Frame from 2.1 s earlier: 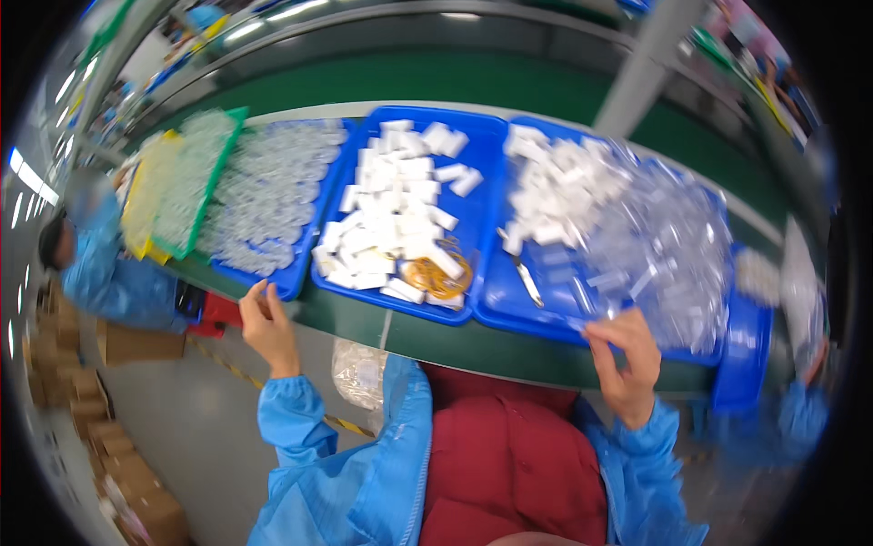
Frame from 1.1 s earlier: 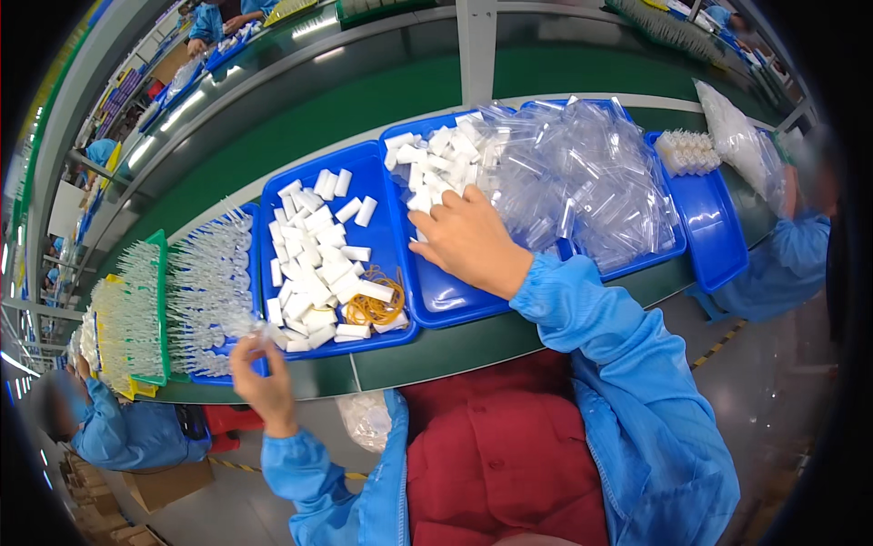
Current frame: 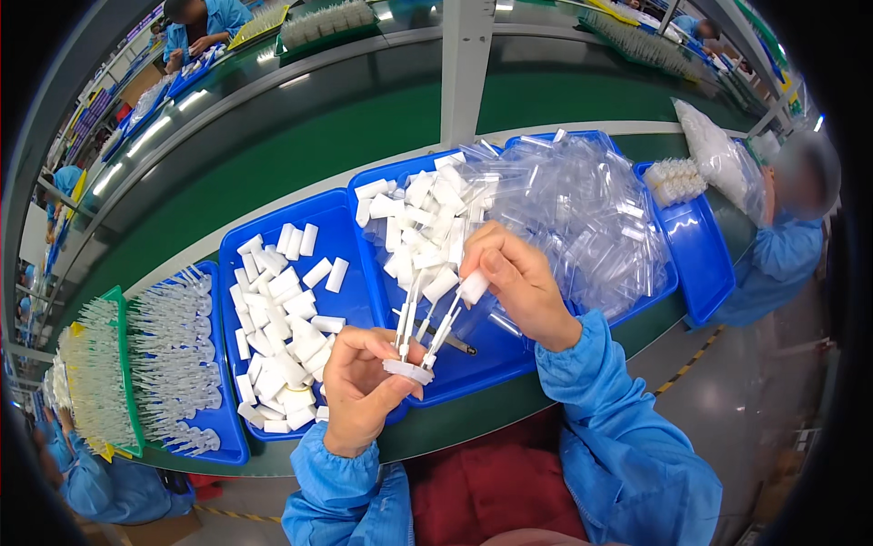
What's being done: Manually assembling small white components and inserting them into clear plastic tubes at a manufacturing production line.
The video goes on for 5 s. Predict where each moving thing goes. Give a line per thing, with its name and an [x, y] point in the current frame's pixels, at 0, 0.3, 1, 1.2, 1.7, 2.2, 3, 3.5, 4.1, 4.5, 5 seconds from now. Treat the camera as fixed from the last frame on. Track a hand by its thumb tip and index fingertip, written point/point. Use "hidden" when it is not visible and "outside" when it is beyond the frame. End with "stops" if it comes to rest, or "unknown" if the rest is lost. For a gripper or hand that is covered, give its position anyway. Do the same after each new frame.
translucent pronged plastic base: [409, 363] [408, 358] [430, 355] [435, 357] [388, 317] [357, 302] [447, 355] [423, 350] [381, 315] [383, 318] [455, 354]
small white block: [473, 287] [473, 293] [479, 303] [470, 328] [399, 289] [358, 276] [469, 322] [446, 332] [376, 289] [377, 291] [457, 327]
small white block: hidden hidden hidden hidden hidden hidden [471, 272] [440, 321] [385, 283] [388, 288] [474, 323]
small white block: hidden hidden hidden hidden hidden hidden hidden hidden hidden [443, 304] [484, 244]
left hand: [409, 377]/[382, 348] [406, 373]/[386, 341] [434, 366]/[413, 346] [436, 371]/[426, 349] [398, 335]/[385, 319] [365, 312]/[349, 292] [444, 373]/[451, 354] [420, 353]/[413, 334] [388, 324]/[360, 297] [387, 327]/[380, 303] [442, 365]/[460, 344]
right hand: [489, 252]/[465, 266] [486, 267]/[465, 276] [476, 306]/[469, 285] [454, 351]/[456, 327] [458, 277]/[450, 257] [418, 300]/[403, 278] [479, 243]/[472, 239] [449, 298]/[449, 279] [458, 324]/[440, 303] [443, 324]/[448, 301] [496, 239]/[479, 215]

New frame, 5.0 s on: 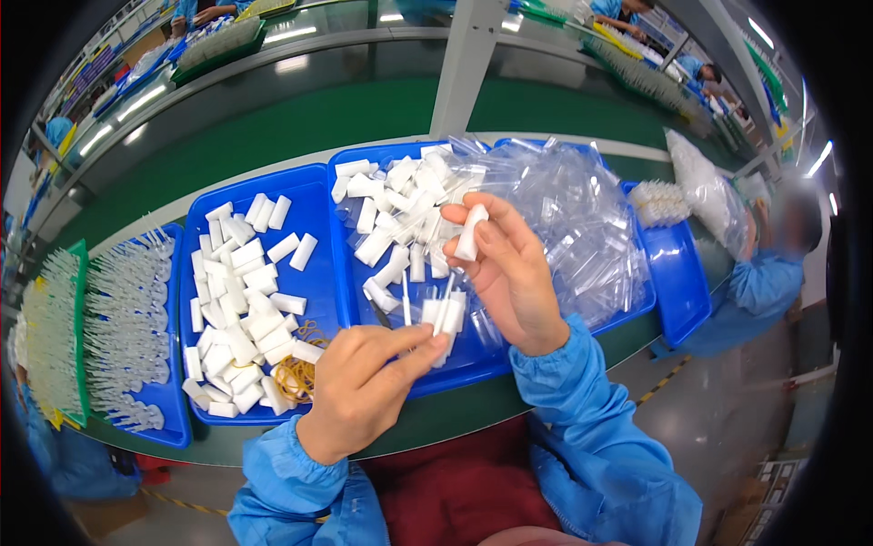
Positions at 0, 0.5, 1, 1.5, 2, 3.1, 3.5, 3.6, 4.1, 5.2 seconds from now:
translucent pronged plastic base: [427, 347] [439, 348] [433, 330] [430, 329] [427, 344] [416, 347] [337, 295] [332, 290] [401, 328] [398, 341]
small white block: [432, 317] [443, 317] [432, 303] [424, 301] [434, 308] [417, 310] [318, 264] [308, 266] [377, 300] [383, 293]
small white block: [452, 315] [461, 318] [456, 313] [456, 313] [454, 319] [428, 328] [334, 260] [328, 258] [403, 299] [402, 297]
small white block: [471, 232] [478, 251] [465, 269] [462, 267] [469, 274] [438, 330] [344, 256] [337, 254] [422, 302] [423, 325]
small white block: hidden hidden hidden hidden hidden hidden hidden hidden [470, 218] [421, 308]
left hand: [412, 358]/[435, 334] [426, 364]/[450, 338] [420, 357]/[445, 334] [411, 358]/[438, 328] [413, 358]/[437, 333] [410, 349]/[408, 331] [334, 309]/[324, 288] [333, 305]/[327, 282] [385, 352]/[415, 327] [390, 342]/[386, 321]
right hand: [485, 228]/[469, 202] [497, 251]/[484, 224] [478, 260]/[456, 233] [467, 262]/[452, 229] [477, 268]/[460, 239] [447, 321]/[453, 299] [434, 269]/[418, 251] [417, 273]/[398, 257] [474, 215]/[467, 185] [433, 295]/[429, 261]

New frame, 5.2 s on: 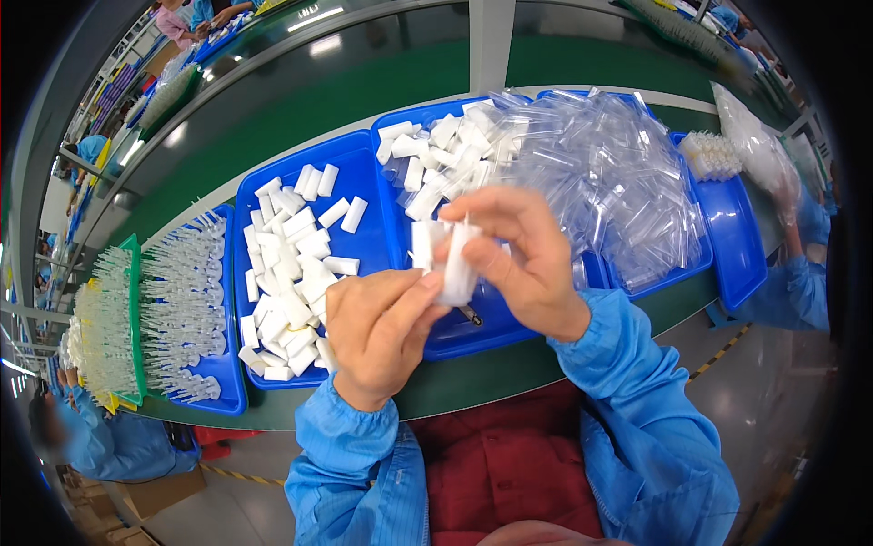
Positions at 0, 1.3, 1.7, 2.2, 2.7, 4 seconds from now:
translucent pronged plastic base: [441, 293] [468, 284] [455, 272] [469, 292] [465, 292] [448, 290]
small white block: [423, 246] [449, 253] [432, 244] [455, 255] [452, 252] [453, 247]
small white block: [442, 248] [477, 258] [478, 260] [480, 262] [474, 258] hidden
small white block: [465, 276] [502, 263] [499, 264] [497, 265] [492, 265] [487, 270]
small white block: [460, 257] [495, 243] [468, 234] [502, 195] [495, 215] [477, 262]
left hand: [434, 297]/[425, 272] [450, 312]/[479, 290] [440, 300]/[467, 270] [456, 313]/[486, 292] [456, 312]/[483, 291] [453, 303]/[449, 280]
right hand: [471, 243]/[464, 209] [504, 194]/[482, 185] [476, 218]/[459, 180] [514, 174]/[500, 161] [500, 196]/[495, 181] [498, 263]/[484, 222]

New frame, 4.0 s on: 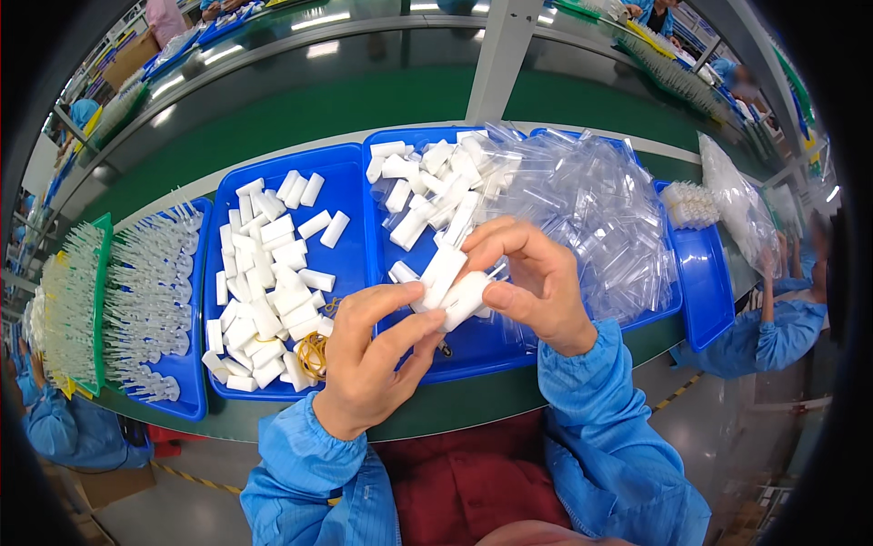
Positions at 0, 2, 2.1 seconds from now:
translucent pronged plastic base: [430, 318] [397, 297] [398, 296]
small white block: [439, 276] [412, 265] [413, 265]
small white block: [471, 302] [435, 291] [435, 290]
small white block: [464, 293] [424, 278] [425, 278]
left hand: [432, 331]/[434, 310] [414, 307]/[397, 280] [415, 307]/[397, 279]
right hand: [485, 297]/[475, 255] [493, 249]/[506, 206] [486, 254]/[501, 210]

